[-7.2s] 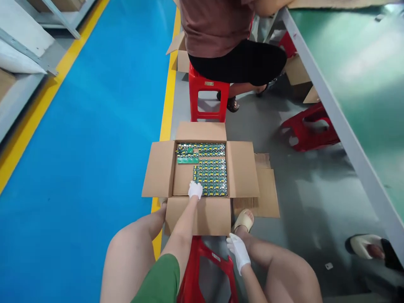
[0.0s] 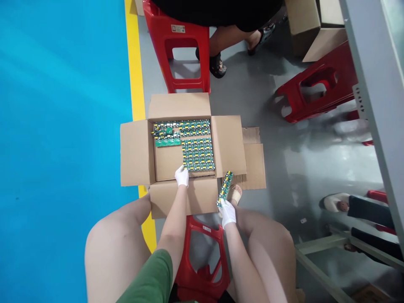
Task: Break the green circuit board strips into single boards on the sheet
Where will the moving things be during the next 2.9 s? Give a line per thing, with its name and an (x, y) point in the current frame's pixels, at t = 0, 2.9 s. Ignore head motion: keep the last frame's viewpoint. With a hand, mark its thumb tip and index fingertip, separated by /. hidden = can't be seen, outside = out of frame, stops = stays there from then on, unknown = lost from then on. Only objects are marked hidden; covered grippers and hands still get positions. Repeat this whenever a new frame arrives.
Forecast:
green circuit board strip: (225, 189) outside
green circuit board strip: (223, 189) outside
green circuit board strip: (200, 168) outside
left hand: (184, 165)/(183, 165) outside
right hand: (222, 197)/(219, 199) outside

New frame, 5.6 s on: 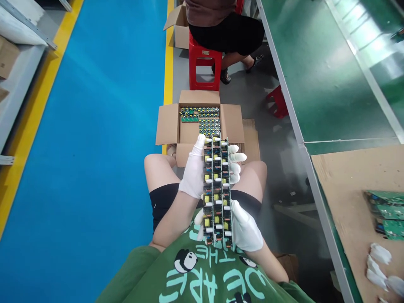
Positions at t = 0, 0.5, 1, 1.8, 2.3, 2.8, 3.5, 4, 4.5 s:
green circuit board strip: (226, 191) (226, 191) (224, 188) (313, 176) outside outside hidden hidden hidden
green circuit board strip: (218, 191) (218, 191) (215, 188) (319, 177) (401, 201) outside hidden hidden hidden
green circuit board strip: (209, 191) (209, 191) (206, 187) (306, 172) outside outside stops
left hand: (204, 135)/(236, 144) (206, 136)/(237, 146) (205, 133)/(238, 145) outside outside (299, 201)/(288, 198) (228, 180)/(224, 181) (203, 134)/(200, 135) unknown

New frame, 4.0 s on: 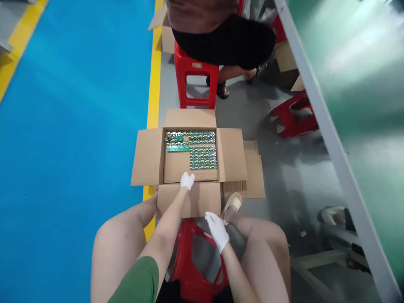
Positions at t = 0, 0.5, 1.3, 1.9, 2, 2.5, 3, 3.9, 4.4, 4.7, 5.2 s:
green circuit board strip: (203, 167) (203, 165) (204, 162) (203, 163) (203, 163) (204, 164) (234, 234) hidden hidden hidden hidden
green circuit board strip: (203, 162) (203, 162) (204, 159) (203, 160) (204, 160) (204, 161) (239, 237) hidden hidden hidden hidden
right hand: (206, 215)/(204, 214) (199, 217)/(197, 213) (199, 220)/(197, 215) (199, 221)/(197, 217) (199, 221)/(197, 216) (206, 210)/(203, 208) (257, 219)/(239, 202) unknown

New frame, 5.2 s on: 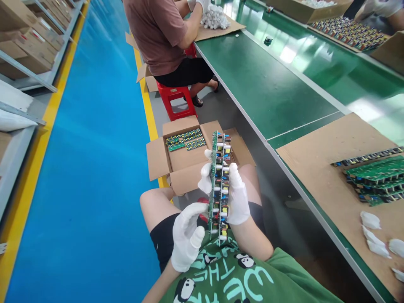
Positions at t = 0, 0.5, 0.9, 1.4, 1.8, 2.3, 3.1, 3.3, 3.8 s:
green circuit board strip: (216, 185) (218, 183) (218, 183) (217, 184) (220, 183) (234, 163) (394, 162) (390, 161) (390, 161)
green circuit board strip: (225, 188) (226, 185) (226, 185) (226, 186) (233, 188) (288, 192) outside (366, 218) (312, 187)
left hand: (199, 227)/(200, 208) (193, 211)/(208, 200) (197, 213)/(209, 205) (211, 223)/(212, 205) (223, 224)/(217, 205) (239, 201)/(236, 187) outside/(370, 164) (343, 204)/(325, 194) (280, 200)/(284, 187)
right hand: (232, 161)/(212, 153) (232, 159)/(213, 151) (231, 158)/(212, 151) (232, 159)/(213, 154) (246, 164)/(219, 156) (314, 170)/(296, 144) outside outside/(393, 183) (345, 182)/(312, 165)

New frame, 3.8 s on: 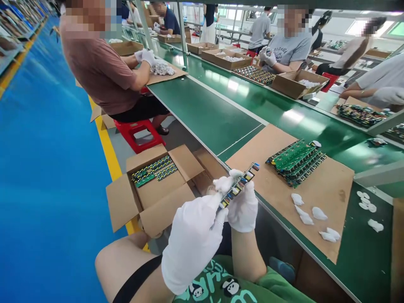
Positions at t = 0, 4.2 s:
green circuit board strip: (235, 190) (206, 235)
left hand: (218, 209)/(219, 196) (206, 242)/(202, 233)
right hand: (250, 180)/(232, 173) (207, 220)/(207, 220)

